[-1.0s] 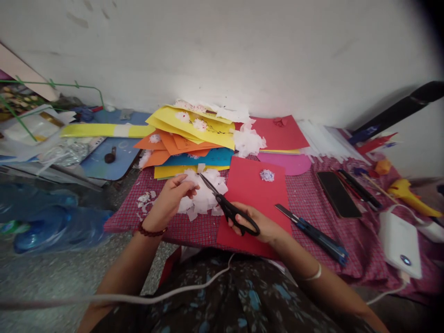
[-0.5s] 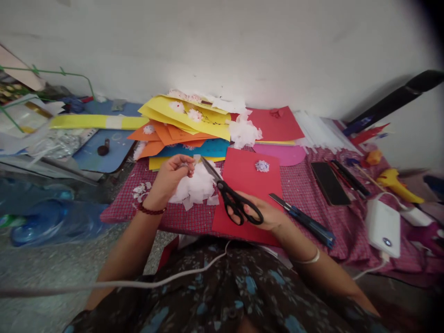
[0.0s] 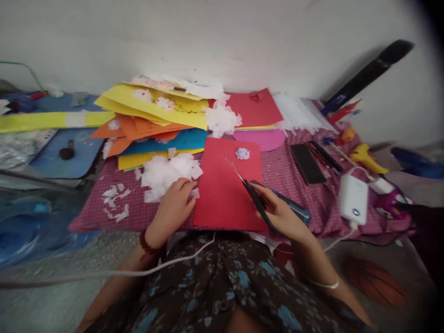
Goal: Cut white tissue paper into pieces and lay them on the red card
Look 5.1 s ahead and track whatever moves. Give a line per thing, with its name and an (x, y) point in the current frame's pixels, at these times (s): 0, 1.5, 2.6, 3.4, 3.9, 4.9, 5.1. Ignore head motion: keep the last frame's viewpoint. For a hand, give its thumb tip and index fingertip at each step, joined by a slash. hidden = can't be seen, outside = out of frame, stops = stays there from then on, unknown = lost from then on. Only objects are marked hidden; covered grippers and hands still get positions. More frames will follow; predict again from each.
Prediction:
black-handled scissors: (251, 191) (282, 169) stops
wide white tissue piece: hidden hidden (247, 121) (218, 178) (255, 171) (204, 196) (192, 198)
long white tissue strip: hidden hidden (238, 118) (226, 169) (233, 144) (219, 156) (219, 156)
left hand: (192, 193)/(196, 184) (244, 116)/(243, 117) (259, 104)/(251, 106) (220, 180)/(216, 163) (235, 133)/(234, 124) (206, 195)/(201, 189) (194, 197)/(190, 191)
right hand: (254, 211)/(249, 183) (247, 209)/(239, 198) (258, 196)/(252, 189) (231, 169)/(231, 173) (256, 174)/(253, 167) (288, 186)/(293, 171) (289, 182)/(292, 166)

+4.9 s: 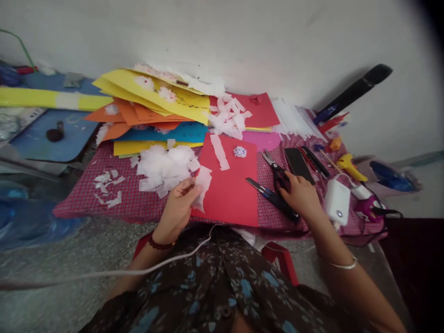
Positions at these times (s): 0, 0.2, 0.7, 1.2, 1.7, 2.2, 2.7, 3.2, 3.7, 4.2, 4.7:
black-handled scissors: (277, 171) (277, 170) (223, 203) (192, 194) (192, 186) (195, 191) (194, 185) (204, 164) (195, 185) (194, 185) (194, 178)
wide white tissue piece: (202, 187) (190, 187) (179, 181) (164, 179) (160, 188) (152, 177) (159, 170) (149, 164) (150, 168) (160, 168) (157, 179)
left hand: (205, 186)/(199, 181) (193, 187)/(188, 181) (181, 179)/(175, 182) (166, 178)/(163, 181) (160, 179)/(161, 179) (155, 177)/(154, 159) (163, 174)/(165, 158) (150, 170)/(146, 153) (157, 173)/(151, 153) (166, 172)/(165, 150) (160, 176)/(158, 177)
right hand: (281, 186)/(286, 173) (282, 182)/(286, 168) (233, 222)/(219, 200) (197, 212)/(187, 194) (196, 199)/(193, 192) (201, 206)/(194, 192) (197, 197)/(193, 189) (205, 181)/(203, 157) (198, 204)/(190, 185) (194, 199)/(190, 186) (194, 191)/(193, 182)

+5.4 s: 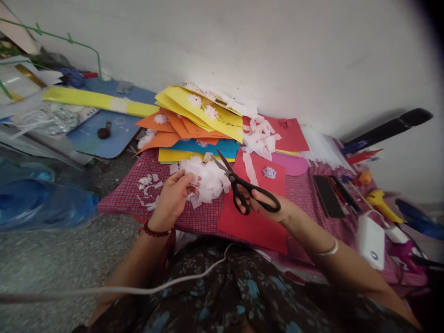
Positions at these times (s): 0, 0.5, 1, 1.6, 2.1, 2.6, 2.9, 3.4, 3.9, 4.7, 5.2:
black-handled scissors: (237, 181) (230, 200) (228, 195) (231, 193) (257, 191) (281, 204) (296, 210) (296, 214) (291, 217) (242, 222) (231, 212)
wide white tissue piece: (192, 179) (195, 184) (197, 179) (185, 170) hidden hidden hidden hidden hidden hidden hidden
long white tissue strip: (250, 168) (250, 168) (250, 168) (250, 168) (250, 168) (250, 168) (250, 168) (252, 173) (260, 167) (206, 205) (203, 201)
left hand: (196, 175)/(191, 177) (199, 182)/(195, 183) (202, 181)/(200, 183) (191, 177)/(192, 167) (198, 172)/(199, 163) (214, 166)/(214, 157) (247, 181)/(250, 183) (255, 173)/(259, 173) (265, 173)/(259, 168) (214, 197)/(204, 192) (211, 194)/(201, 192)
right hand: (249, 197)/(234, 199) (241, 215)/(227, 204) (235, 209)/(224, 200) (250, 202)/(226, 206) (281, 209)/(249, 206) (306, 225)/(272, 218) (311, 233)/(283, 220) (309, 237)/(281, 219) (306, 242)/(278, 216) (249, 243)/(229, 215) (237, 230)/(223, 209)

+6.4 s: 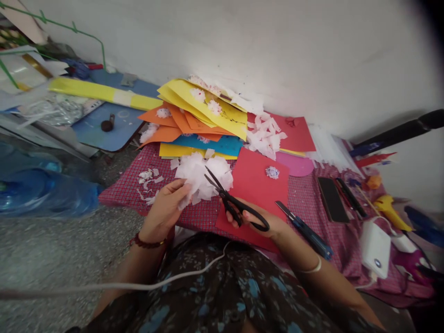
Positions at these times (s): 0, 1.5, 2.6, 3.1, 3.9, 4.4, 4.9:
black-handled scissors: (227, 198) (217, 194) (213, 197) (215, 189) (220, 193) (232, 195) (227, 203)
long white tissue strip: (187, 193) (184, 190) (186, 185) (189, 179) (193, 176) (186, 170) (193, 181)
left hand: (195, 186)/(189, 185) (187, 189)/(183, 190) (192, 184)/(187, 182) (192, 180)/(192, 172) (194, 181)/(199, 173) (190, 170)/(187, 165) (197, 179)/(193, 177)
right hand: (245, 214)/(228, 214) (227, 211)/(221, 209) (225, 210)/(217, 210) (236, 198)/(216, 203) (244, 202)/(218, 208) (254, 207)/(228, 208) (244, 221)/(232, 223)

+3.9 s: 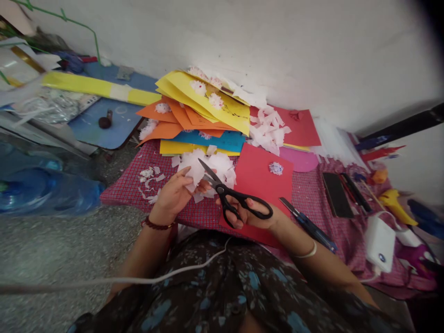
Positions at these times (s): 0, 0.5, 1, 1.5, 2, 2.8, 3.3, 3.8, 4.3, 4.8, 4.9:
black-handled scissors: (223, 191) (236, 193) (232, 202) (230, 205) (227, 202) (226, 194) (222, 199) (219, 194) (223, 186) (268, 168) (270, 168)
long white tissue strip: (195, 175) (188, 169) (196, 179) (197, 184) (197, 184) (185, 177) (189, 180) (191, 178) (198, 165) hidden hidden
left hand: (197, 180)/(202, 172) (192, 168)/(189, 163) (199, 178)/(195, 175) (203, 184)/(199, 185) (202, 184)/(199, 185) (190, 180)/(183, 176) (192, 177)/(184, 177) (194, 175)/(187, 176) (200, 170)/(198, 159) (194, 159)/(193, 152) (193, 158)/(195, 149)
right hand: (249, 201)/(221, 207) (259, 206)/(232, 206) (250, 220)/(236, 222) (233, 222)/(221, 205) (233, 219)/(222, 205) (238, 213)/(225, 205) (228, 217)/(216, 200) (227, 211)/(219, 203) (247, 197)/(220, 202) (292, 187)/(255, 178) (292, 184)/(258, 177)

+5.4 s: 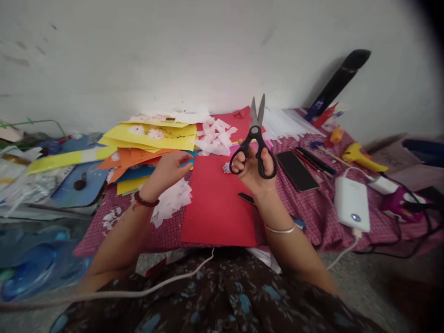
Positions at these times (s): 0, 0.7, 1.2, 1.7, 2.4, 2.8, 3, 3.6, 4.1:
black-handled scissors: (255, 134) (271, 132) (235, 147) (198, 225) (181, 231) (168, 225) (167, 223) (165, 216) (173, 219)
curled white tissue strip: hidden (214, 127) (189, 141) (144, 219) (134, 233) (135, 228) (133, 228) (133, 221) (135, 219)
left hand: (191, 164)/(194, 162) (218, 147)/(218, 149) (191, 138)/(186, 132) (148, 223)/(151, 216) (145, 227)/(148, 223) (144, 225)/(146, 220) (143, 222)/(146, 219) (136, 213)/(138, 210) (141, 210)/(140, 209)
right hand: (262, 144)/(238, 140) (271, 139)/(259, 137) (243, 162)/(227, 156) (204, 247)/(194, 222) (182, 251)/(181, 231) (170, 240)/(174, 237) (168, 236)/(178, 235) (168, 229)/(176, 228) (173, 235)/(177, 226)

